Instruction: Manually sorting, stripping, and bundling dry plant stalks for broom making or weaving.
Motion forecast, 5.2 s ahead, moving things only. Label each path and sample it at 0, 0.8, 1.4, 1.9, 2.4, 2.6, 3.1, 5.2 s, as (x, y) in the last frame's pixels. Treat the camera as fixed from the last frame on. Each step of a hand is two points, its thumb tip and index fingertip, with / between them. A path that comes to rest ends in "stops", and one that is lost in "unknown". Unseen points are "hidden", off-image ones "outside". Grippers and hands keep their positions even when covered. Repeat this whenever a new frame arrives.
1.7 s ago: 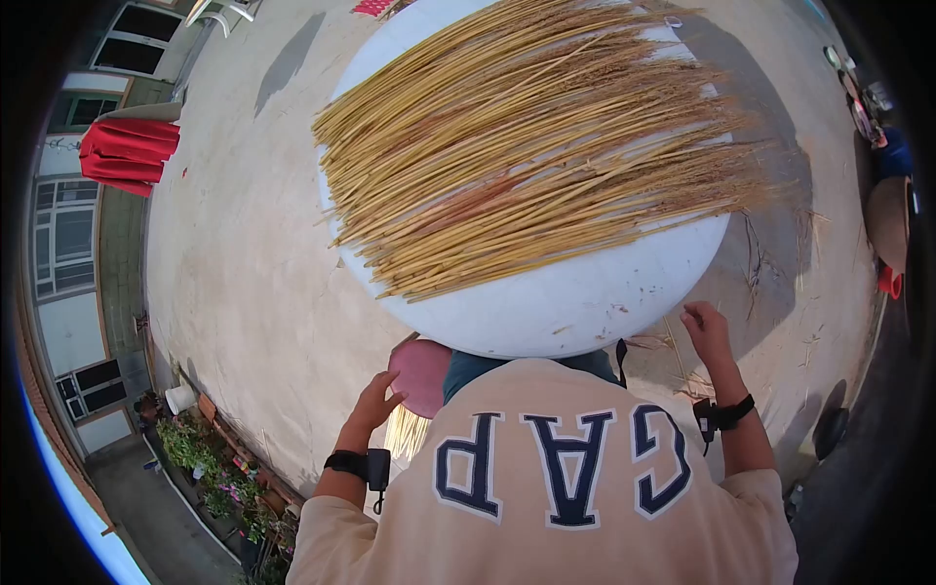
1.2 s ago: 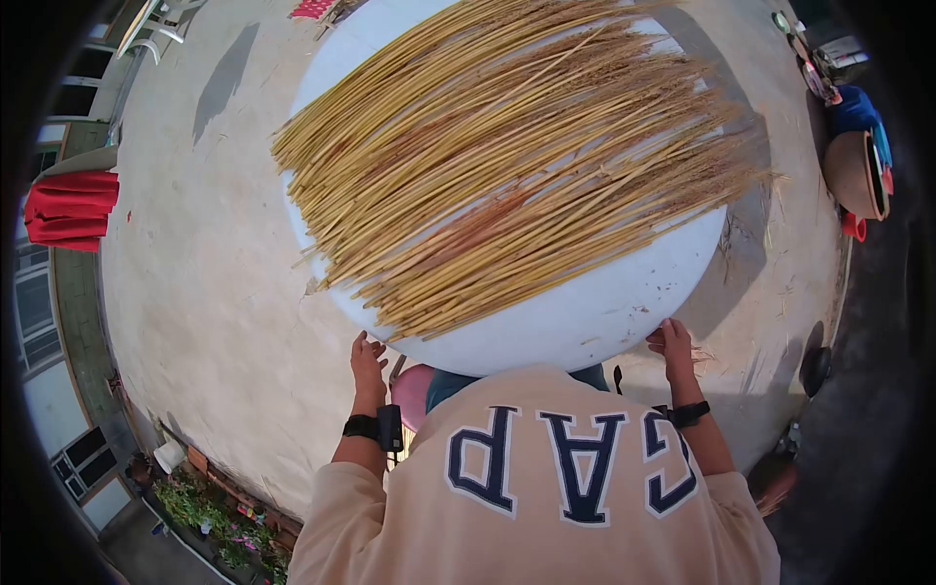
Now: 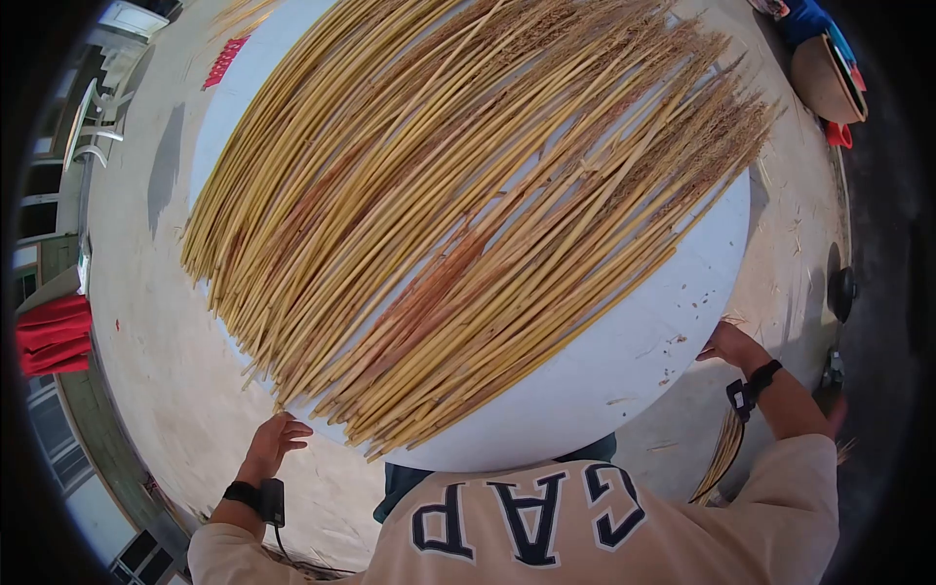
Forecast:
round white table: (471, 234) (459, 207) (469, 228) stops
large pile of dry stalks: (439, 205) (439, 205) (410, 223) (405, 202) (414, 216) (409, 234) (410, 203) (410, 203)
left hand: (281, 413)/(298, 416) (287, 406)/(307, 382) (407, 442)/(374, 423) (357, 409)/(339, 392) (453, 433)/(449, 416) (463, 430)/(454, 401) (461, 429)/(456, 404) (461, 428)/(454, 395)
right hand: (698, 326)/(686, 335) (731, 283)/(708, 262) (588, 358)/(610, 323) (529, 345)/(514, 321) (525, 345)/(517, 319) (546, 410)/(539, 407) (566, 475)/(565, 469) (614, 422)/(614, 417)

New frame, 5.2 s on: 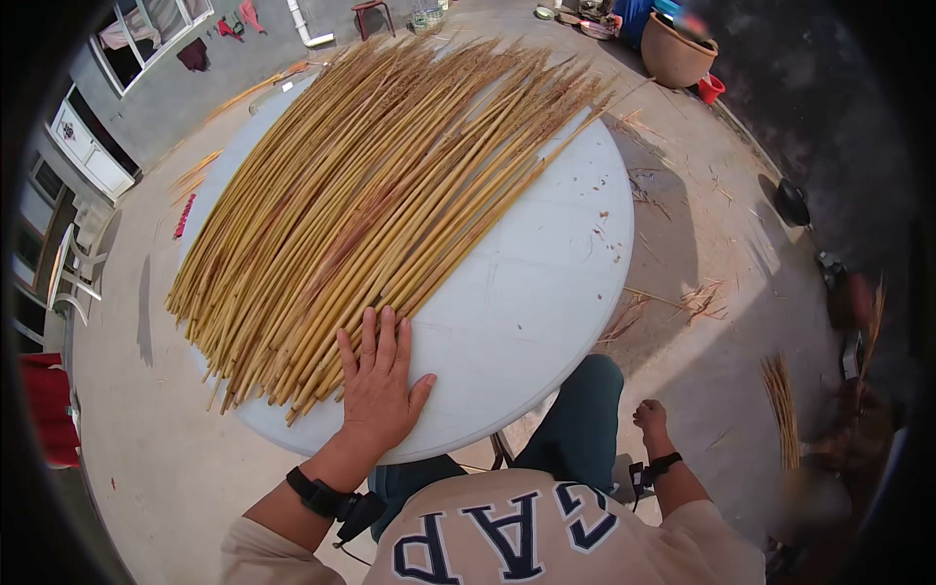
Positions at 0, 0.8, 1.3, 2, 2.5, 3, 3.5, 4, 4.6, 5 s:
small bunch of dry stalks: hidden (413, 245) (405, 278) (435, 285) (428, 292) (429, 298) (431, 303) (425, 309) (424, 308) (417, 305)
left hand: (428, 379)/(401, 322) (393, 412)/(357, 355) (336, 400)/(311, 362) (339, 399)/(288, 361) (377, 393)/(357, 349) (374, 394)/(355, 354) (377, 392)/(354, 349) (377, 395)/(353, 354) (390, 399)/(354, 353) (392, 400)/(351, 350)
right hand: (638, 409)/(636, 407) (482, 205)/(443, 180) (485, 243)/(461, 233) (495, 295)/(484, 276) (458, 292)/(447, 277) (487, 283)/(463, 251) (485, 297)/(472, 248) (485, 356)/(468, 298) (487, 331)/(467, 303) (448, 300)/(440, 295)

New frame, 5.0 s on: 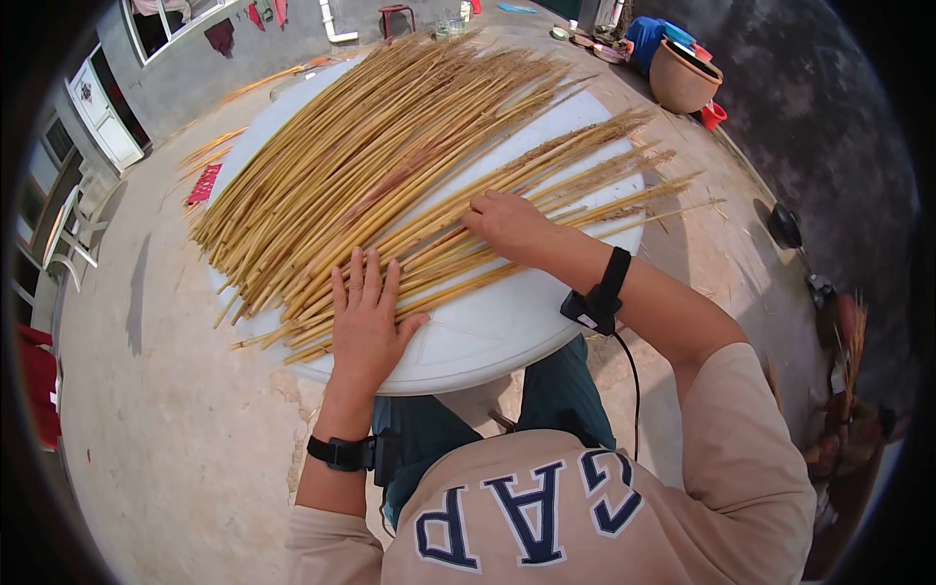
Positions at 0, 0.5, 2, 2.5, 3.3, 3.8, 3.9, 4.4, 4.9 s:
small bunch of dry stalks: (453, 237) (460, 243) (476, 240) (507, 213) (465, 214) stops
single long dry stalk: hidden hidden hidden hidden (357, 163) (413, 184) (409, 188) (406, 217) (411, 198)
left hand: (423, 318)/(393, 260) (420, 317)/(381, 258) (383, 334)/(382, 320) (402, 323)/(398, 307) (358, 279)/(370, 273) (447, 317)/(443, 309) (442, 332)/(429, 322) (441, 337)/(421, 329) (437, 303)/(427, 297)
right hand: (484, 231)/(478, 226) (473, 248)/(462, 239) (548, 274)/(544, 254) (551, 270)/(553, 267) (547, 273)/(545, 255) (437, 279)/(425, 262) (425, 291)/(413, 280) (428, 294)/(411, 295) (428, 263)/(417, 273)

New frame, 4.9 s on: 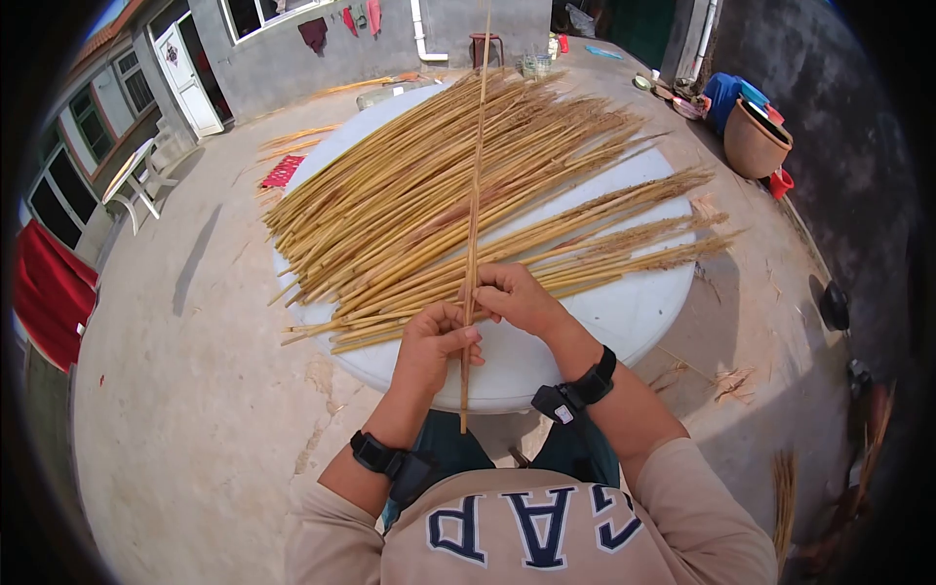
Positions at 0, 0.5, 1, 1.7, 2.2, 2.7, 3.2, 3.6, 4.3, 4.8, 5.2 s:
single long dry stalk: (474, 231) (478, 240) (467, 243) (471, 243) (475, 241) (480, 242) (475, 244) (477, 256) (484, 248) (484, 246) (467, 253)
left hand: (479, 329)/(472, 322) (474, 323)/(475, 323) (483, 321)/(479, 324) (479, 321)/(471, 327) (471, 321)/(472, 327) (467, 317)/(469, 328) (468, 319)/(470, 332) (471, 320)/(473, 336) (463, 318)/(467, 332) (462, 316)/(475, 326) (480, 323)/(472, 330)
right hand: (478, 292)/(467, 299) (485, 294)/(472, 299) (480, 302)/(485, 307) (475, 300)/(486, 309) (473, 299)/(487, 312) (475, 297)/(489, 310) (474, 300)/(485, 309) (477, 290)/(482, 303) (484, 288)/(482, 299) (481, 285)/(481, 297) (471, 306)/(486, 318)

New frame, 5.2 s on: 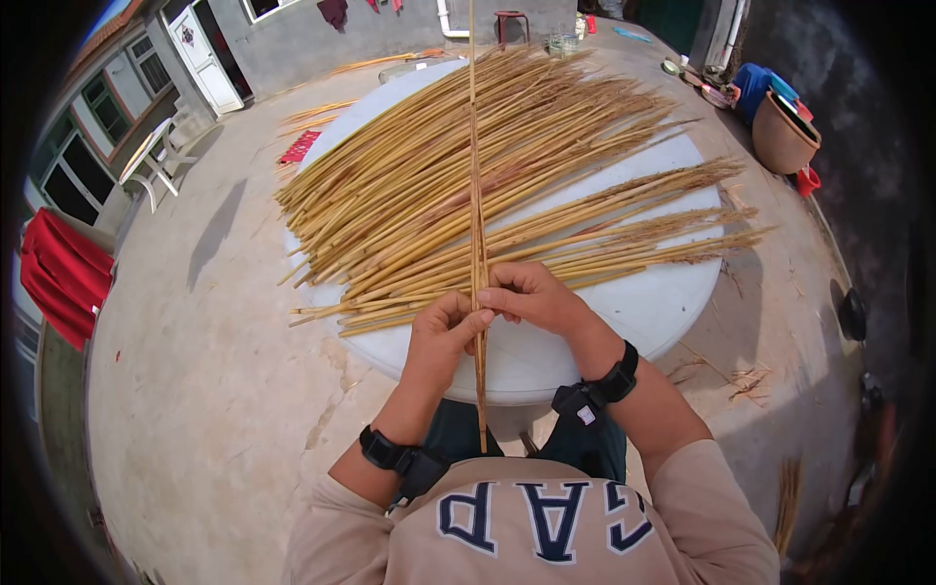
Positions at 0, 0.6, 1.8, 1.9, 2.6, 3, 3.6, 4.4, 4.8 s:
single long dry stalk: (478, 237) (360, 262) (354, 253) (374, 235) (426, 205) (457, 225) (452, 238) (281, 277) (447, 244)
dry stalk sheath strip: hidden (527, 226) (758, 328) (758, 328) hidden hidden hidden hidden hidden
long dry stalk sheath strip: hidden hidden hidden hidden hidden (482, 248) (490, 253) (766, 226) (584, 278)
left hand: (489, 313)/(481, 320) (399, 288)/(411, 298) (378, 283)/(400, 282) (396, 268)/(417, 269) (458, 283)/(460, 265) (476, 311)/(471, 303) (474, 313)/(482, 315) (313, 297)/(324, 287) (456, 322)/(473, 318)
right hand: (480, 294)/(497, 308) (525, 242)/(518, 261) (648, 214)/(624, 198) (503, 278)/(493, 271) (464, 345)/(478, 349) (474, 295)/(477, 300) (487, 282)/(492, 292) (765, 233)/(743, 219) (512, 272)/(498, 267)

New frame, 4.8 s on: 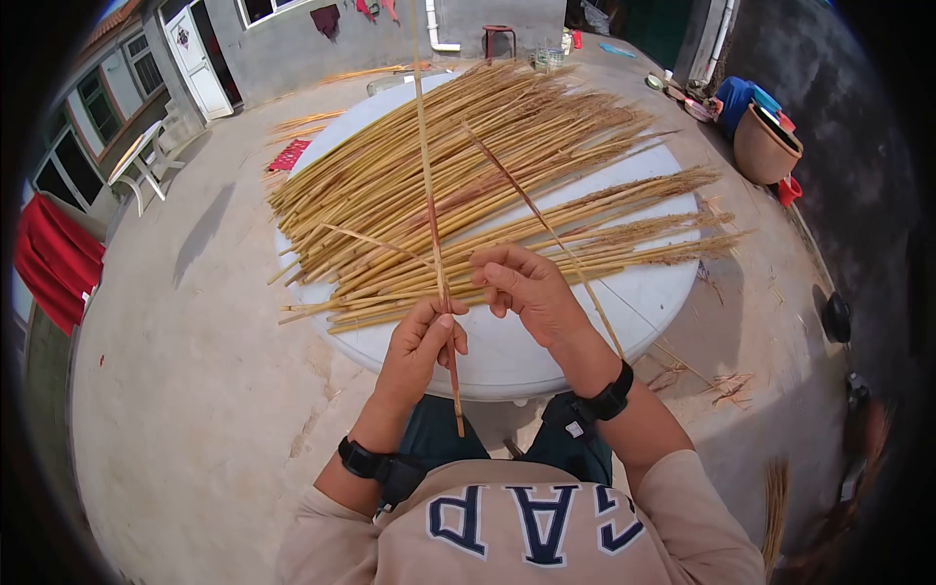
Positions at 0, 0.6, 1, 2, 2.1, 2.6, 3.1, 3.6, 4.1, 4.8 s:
single long dry stalk: (436, 241) (439, 240) (383, 246) (421, 247) (438, 246) (453, 242) (447, 246) (389, 257) (365, 283) (355, 248)
long dry stalk sheath strip: (553, 234) (553, 234) (553, 234) (553, 234) (553, 234) (553, 234) (553, 234) (553, 234) (553, 234) (584, 250)
short dry sheath strip: hidden (451, 276) (495, 256) hidden hidden hidden hidden hidden hidden hidden
reddish dry sheath strip: hidden hidden hidden hidden hidden hidden (472, 239) (504, 259) (700, 264) hidden
left hand: (444, 315)/(460, 312) (460, 324)/(462, 321) (427, 303)/(433, 308) (450, 328)/(439, 324) (455, 331)/(443, 325) (460, 321)/(451, 323) (454, 315)/(452, 318) (426, 307)/(429, 305) (408, 310)/(411, 303) (420, 315)/(421, 308)
right hand: (497, 266)/(484, 262) (455, 295)/(458, 297) (494, 264)/(501, 271) (446, 308)/(442, 301) (441, 307)/(439, 302) (458, 294)/(456, 304) (465, 290)/(466, 298) (508, 279)/(504, 289) (715, 275)/(697, 266) (607, 287)/(615, 284)

